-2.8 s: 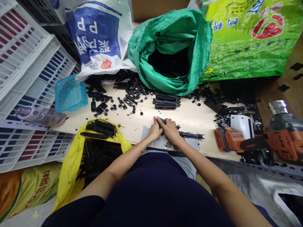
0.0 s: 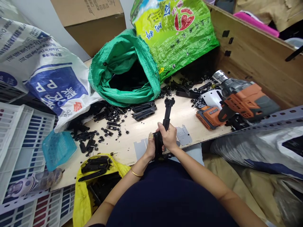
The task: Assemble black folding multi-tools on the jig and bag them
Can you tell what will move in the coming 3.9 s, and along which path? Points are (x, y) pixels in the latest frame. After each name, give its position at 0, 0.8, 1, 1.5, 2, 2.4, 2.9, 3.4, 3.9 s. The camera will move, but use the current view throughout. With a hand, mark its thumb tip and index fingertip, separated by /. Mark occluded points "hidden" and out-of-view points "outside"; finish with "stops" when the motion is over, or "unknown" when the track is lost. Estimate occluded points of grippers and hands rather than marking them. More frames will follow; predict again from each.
black folding multi-tool: (164, 127) (164, 127) (162, 127) (163, 127) (168, 130) (165, 132) (166, 127) (159, 129) (157, 131)
left hand: (150, 131)/(167, 139) (152, 133)/(160, 129) (152, 134)/(161, 132) (153, 133)/(162, 131) (161, 143)/(165, 139) (164, 150)/(164, 140) (163, 145)/(162, 135) (147, 141)/(160, 137) (149, 135)/(159, 144)
right hand: (159, 121)/(159, 129) (159, 119)/(158, 128) (154, 121)/(156, 131) (157, 120)/(157, 130) (162, 124)/(164, 136) (157, 127)/(161, 138) (158, 121)/(160, 133) (150, 123)/(153, 136) (149, 121)/(152, 133)

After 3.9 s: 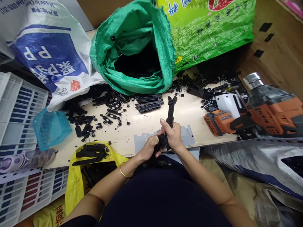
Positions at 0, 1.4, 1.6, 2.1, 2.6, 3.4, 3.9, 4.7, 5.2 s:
black folding multi-tool: (167, 131) (183, 142) (185, 140) (183, 136) (186, 135) (173, 115) (168, 129) (162, 142) (160, 127)
left hand: (157, 134)/(165, 144) (172, 170)/(169, 152) (171, 164)/(170, 150) (167, 154)/(168, 144) (174, 158)/(170, 143) (176, 143)/(162, 117) (163, 144)/(164, 125) (157, 150)/(161, 133) (163, 129)/(161, 115)
right hand: (160, 119)/(160, 133) (169, 138)/(170, 150) (174, 134)/(173, 147) (170, 130)/(170, 143) (176, 131)/(175, 142) (174, 100)/(171, 112) (178, 132)/(179, 127) (165, 147)/(169, 148) (167, 108)/(166, 106)

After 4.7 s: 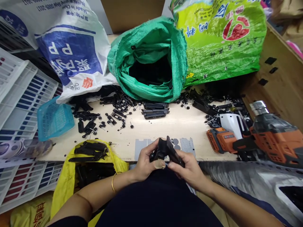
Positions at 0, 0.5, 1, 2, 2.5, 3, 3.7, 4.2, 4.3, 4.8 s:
black folding multi-tool: (167, 151) (165, 135) (159, 122) stops
black channel-shaped tool body: hidden hidden hidden (172, 139) (170, 138) (168, 142) (166, 140) stops
short black link: hidden hidden hidden hidden (112, 101) (153, 138) (158, 138) stops
left hand: (165, 160)/(167, 143) (169, 139)/(169, 125) (172, 128)/(172, 116) (116, 110)/(119, 109) (110, 110)/(113, 110) (151, 140)/(155, 132) (158, 140)/(159, 134) (161, 139)/(161, 135) (161, 138)/(162, 134) (162, 137)/(164, 134)
right hand: (172, 158)/(174, 159) (174, 118)/(172, 117) (158, 84)/(157, 82) (173, 144)/(177, 139) (171, 146)/(176, 143) (166, 149)/(171, 143) (165, 142)/(164, 134) stops

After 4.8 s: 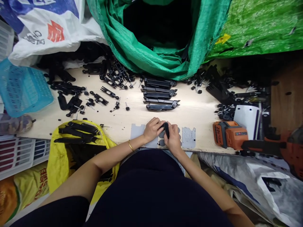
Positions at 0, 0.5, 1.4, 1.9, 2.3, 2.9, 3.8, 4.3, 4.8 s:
black channel-shaped tool body: (167, 131) (162, 135) (162, 132) (169, 125) (170, 126) (171, 134) (170, 132) (169, 129) (169, 129)
short black link: (161, 127) (152, 126) (150, 125) (156, 142) (166, 148) (167, 158) (158, 154) (148, 142) (147, 140)
black forked arm: hidden hidden (191, 137) (193, 129) (190, 124) (212, 133) (203, 127) (192, 128) (192, 129)
left hand: (164, 126)/(166, 122) (156, 125)/(159, 120) (152, 129)/(156, 117) (169, 133)/(166, 129) (180, 143)/(176, 128) (175, 142)/(174, 137) (167, 139)/(169, 130) (165, 131)/(169, 125) (164, 129)/(168, 125)
right hand: (166, 133)/(166, 120) (205, 108)/(208, 100) (207, 130)/(202, 127) (183, 130)/(188, 134) (179, 126)/(186, 124) (191, 124)/(182, 126) (186, 120)/(179, 127) (172, 134)/(174, 126) (170, 132)/(171, 125)

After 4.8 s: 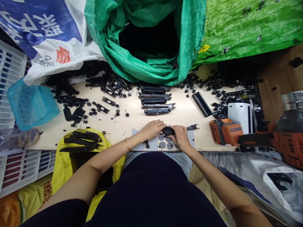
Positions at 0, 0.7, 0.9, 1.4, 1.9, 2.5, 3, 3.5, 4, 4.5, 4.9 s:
black channel-shaped tool body: (167, 131) (163, 126) (160, 125) (157, 125) (158, 126) (158, 125) (155, 127) (154, 123) (153, 127) (170, 136) (164, 145)
short black link: (147, 144) (147, 135) (147, 134) (144, 132) (145, 132) (146, 133) (146, 129) (146, 126) (153, 139) (161, 156) (161, 162)
black forked arm: (187, 129) (183, 133) (183, 133) (183, 133) (182, 135) (184, 134) (183, 136) (179, 134) (178, 137) (198, 128) (193, 122)
black-headed pin: (127, 114) (127, 114) (127, 114) (125, 113) (141, 117) (144, 122) hidden hidden hidden hidden hidden
black-headed pin: hidden hidden hidden (191, 109) (172, 125) hidden hidden hidden hidden hidden hidden
left hand: (163, 131)/(166, 127) (164, 128)/(171, 124) (151, 125)/(158, 119) (126, 115)/(127, 112) (143, 119)/(143, 115) (145, 124)/(145, 122) (147, 135)/(140, 120) (146, 132)/(143, 119) (146, 130)/(147, 121) (168, 142)/(167, 136) (173, 136)/(172, 143)
right hand: (168, 134)/(168, 127) (185, 106)/(186, 100) (185, 86)/(186, 83) (192, 103)/(193, 102) (174, 124)/(175, 123) (172, 132)/(168, 126) (154, 130)/(147, 120) (155, 127)/(144, 119) (161, 133)/(156, 124) (189, 126)/(182, 129) (181, 122)/(175, 130)

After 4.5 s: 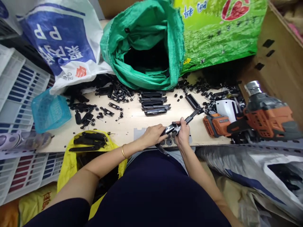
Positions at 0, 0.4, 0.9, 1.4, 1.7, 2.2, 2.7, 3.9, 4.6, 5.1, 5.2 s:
black channel-shaped tool body: (168, 130) (162, 136) (161, 134) (166, 123) (158, 137) (157, 129) (157, 118) stops
black forked arm: (189, 118) (184, 112) (186, 112) (189, 114) (172, 140) (167, 134) hidden hidden hidden hidden hidden
black channel-shaped tool body: (193, 103) (193, 103) (193, 103) (193, 103) (193, 103) (193, 103) (194, 99) (161, 134) stops
short black link: (115, 107) (115, 107) (115, 107) (115, 107) (115, 107) (115, 107) (115, 107) (152, 133) (154, 133) (156, 133) (156, 133)
left hand: (167, 134)/(165, 130) (169, 125)/(169, 135) (165, 118)/(171, 125) (164, 130)/(165, 116) (156, 143)/(158, 136) unknown
right hand: (182, 118)/(178, 122) (175, 114)/(171, 122) (177, 114)/(171, 121) (185, 114)/(182, 115) (177, 142)/(180, 139) (174, 134)/(161, 131) (192, 97)/(196, 99) (160, 137)/(159, 127) stops

